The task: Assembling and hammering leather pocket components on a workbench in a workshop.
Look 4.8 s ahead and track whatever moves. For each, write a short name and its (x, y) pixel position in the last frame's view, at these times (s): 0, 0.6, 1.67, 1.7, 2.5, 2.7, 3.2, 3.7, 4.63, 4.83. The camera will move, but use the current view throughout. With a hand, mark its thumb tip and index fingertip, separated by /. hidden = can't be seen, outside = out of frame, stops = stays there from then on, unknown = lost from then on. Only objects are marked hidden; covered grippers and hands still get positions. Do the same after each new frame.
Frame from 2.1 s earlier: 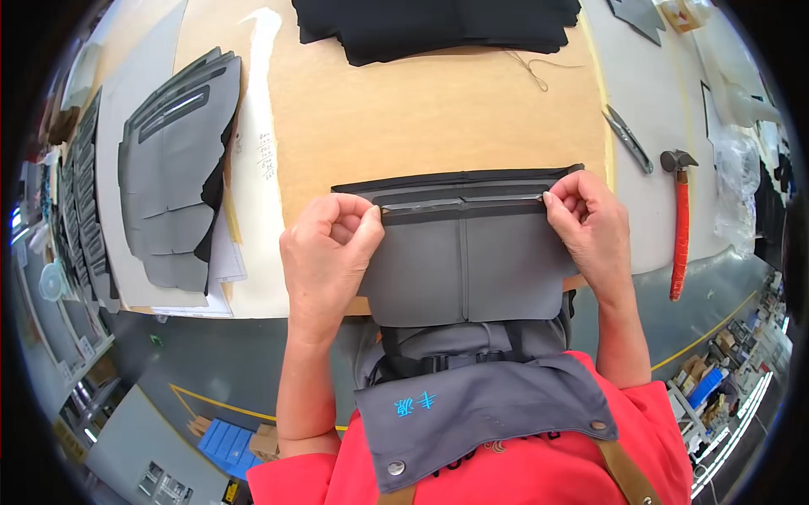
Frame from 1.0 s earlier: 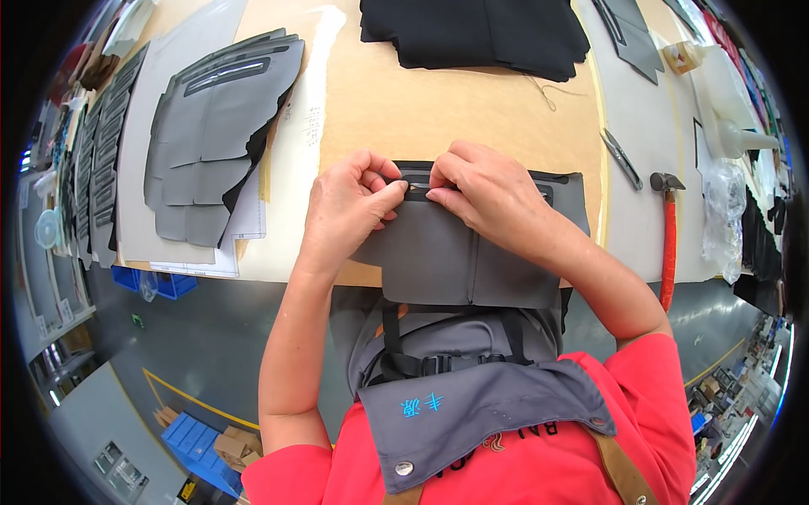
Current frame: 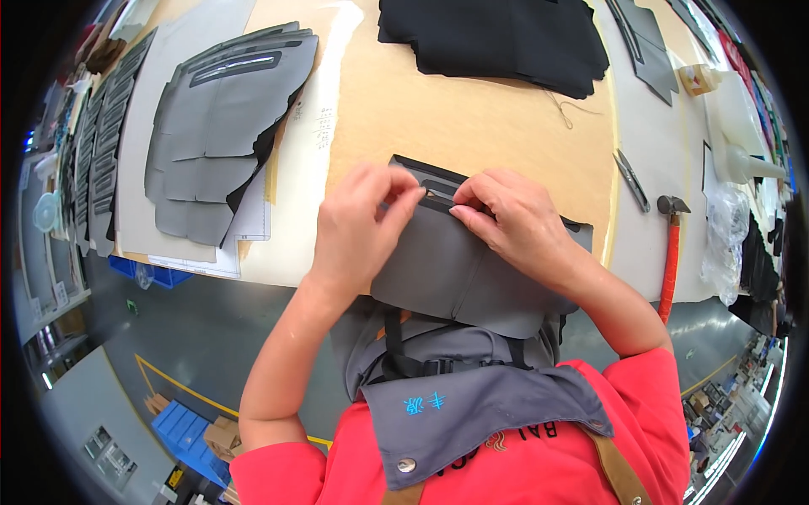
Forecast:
left hand: (414, 192)/(408, 182) (403, 226)/(422, 203) (402, 229)/(421, 207) (401, 229)/(420, 207) (384, 243)/(417, 210) (377, 246)/(416, 210) (364, 243)/(410, 206) (402, 228)/(422, 198) (412, 250)/(444, 211) (416, 247)/(449, 213)
right hand: (458, 215)/(467, 202) (454, 219)/(458, 206) (464, 227)/(442, 204) (465, 228)/(440, 203) (465, 237)/(444, 210) (465, 238)/(444, 211) (459, 234)/(441, 208) (461, 223)/(449, 206) (488, 241)/(462, 213) (483, 233)/(469, 215)

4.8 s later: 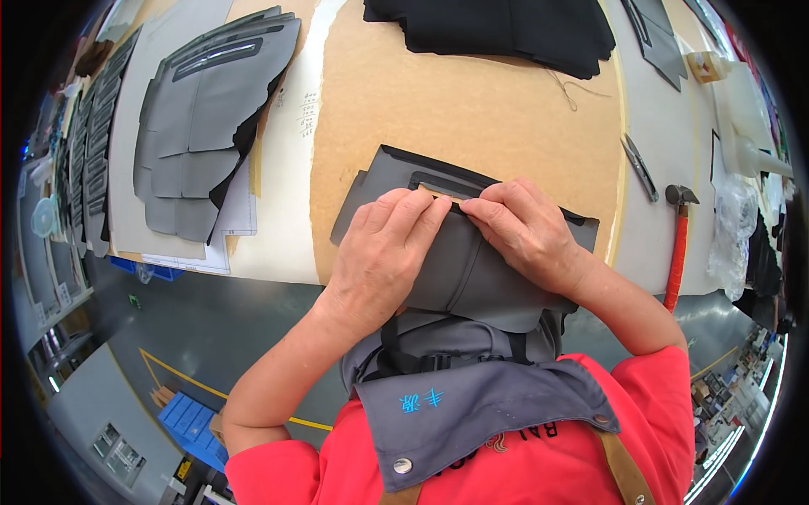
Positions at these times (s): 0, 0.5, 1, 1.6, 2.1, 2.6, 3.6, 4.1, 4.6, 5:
left hand: (412, 238)/(447, 202) (399, 231)/(436, 205) (397, 228)/(444, 196) (406, 239)/(441, 203) (411, 248)/(459, 212) (431, 257)/(465, 217) (443, 265)/(474, 225) (442, 263)/(478, 228) (441, 264)/(479, 229) (456, 269)/(488, 231)

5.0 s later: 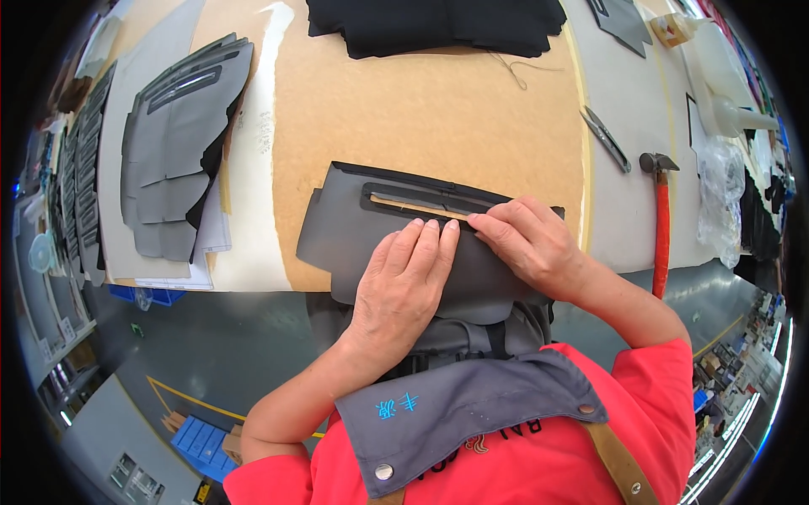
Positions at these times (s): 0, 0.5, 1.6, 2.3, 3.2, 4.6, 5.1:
gray leather panel with black-trimmed zipper slot: (440, 252) (436, 254) (435, 253) (430, 251) (428, 253) (421, 168) (451, 178)
left hand: (425, 265)/(451, 223) (426, 264)/(459, 224) (453, 274)/(484, 233) (462, 277)/(495, 235) (468, 280)/(494, 243) (351, 267)/(354, 248) (358, 254)/(361, 228)
right hand: (498, 242)/(478, 217) (505, 242)/(487, 221) (523, 249)/(506, 229) (529, 252)/(511, 242) (540, 260)/(519, 239) (428, 228)/(427, 218) (451, 171)/(452, 163)

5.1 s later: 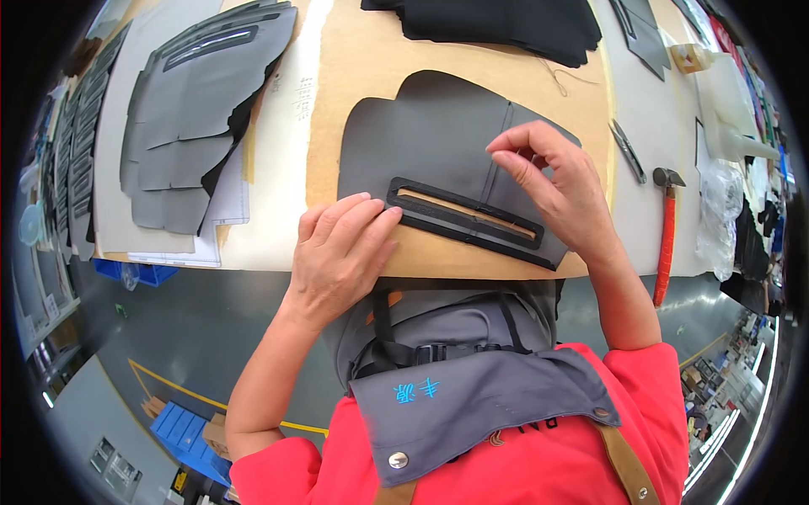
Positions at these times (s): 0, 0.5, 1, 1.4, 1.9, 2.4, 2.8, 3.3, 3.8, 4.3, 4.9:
left hand: (385, 238)/(395, 211) (390, 233)/(399, 201) (390, 236)/(400, 202) (386, 237)/(395, 206) (366, 242)/(397, 204) (339, 236)/(385, 201) (371, 231)/(399, 197) (371, 226)/(393, 199) (374, 229)/(398, 204) (377, 235)/(407, 202) (384, 255)/(416, 212)
right hand: (496, 163)/(496, 155) (436, 199)/(441, 189) (429, 208)/(427, 196) (440, 224)/(419, 201) (439, 227)/(421, 202) (438, 225)/(422, 202) (434, 223)/(419, 200) (448, 228)/(422, 204) (443, 227)/(427, 202) (462, 230)/(438, 207) (459, 237)/(456, 216)

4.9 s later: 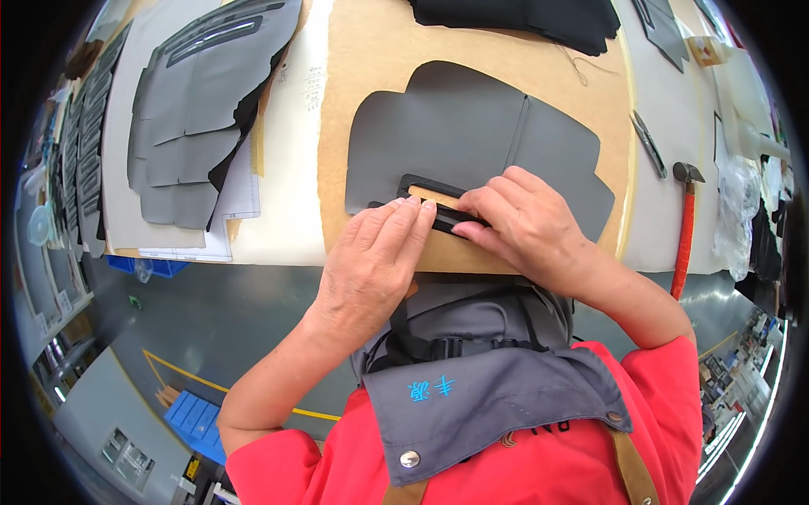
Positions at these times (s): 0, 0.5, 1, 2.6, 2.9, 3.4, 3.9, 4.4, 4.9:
left hand: (399, 248)/(431, 204) (398, 244)/(436, 203) (401, 251)/(445, 215) (410, 273)/(461, 228) (410, 275)/(460, 227) (409, 273)/(469, 234) (417, 270)/(465, 233) (428, 270)/(463, 234) (419, 270)/(475, 238)
right hand: (476, 230)/(472, 208) (486, 229)/(472, 210) (490, 242)/(467, 217) (498, 244)/(490, 224) (503, 246)/(492, 228) (504, 255)/(488, 233) stops

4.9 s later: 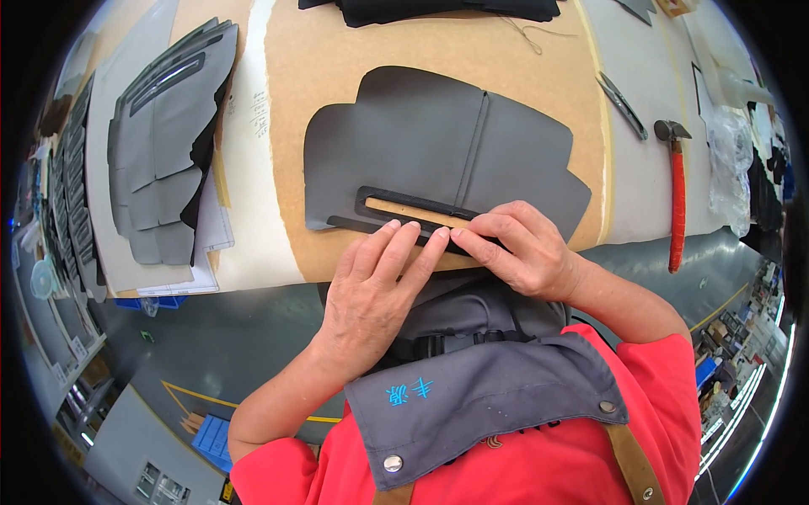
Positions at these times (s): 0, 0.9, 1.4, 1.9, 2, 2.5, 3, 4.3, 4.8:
gray leather panel with black-trimmed zipper slot: (471, 158) (466, 158) (461, 156) stops
right hand: (479, 245)/(461, 229) (485, 250)/(468, 232) (481, 251)/(467, 233) (477, 249)/(464, 231) (480, 246)/(465, 229) (483, 243)/(468, 230) (488, 237)/(480, 227) (506, 248)/(490, 237) (491, 246)/(484, 212)

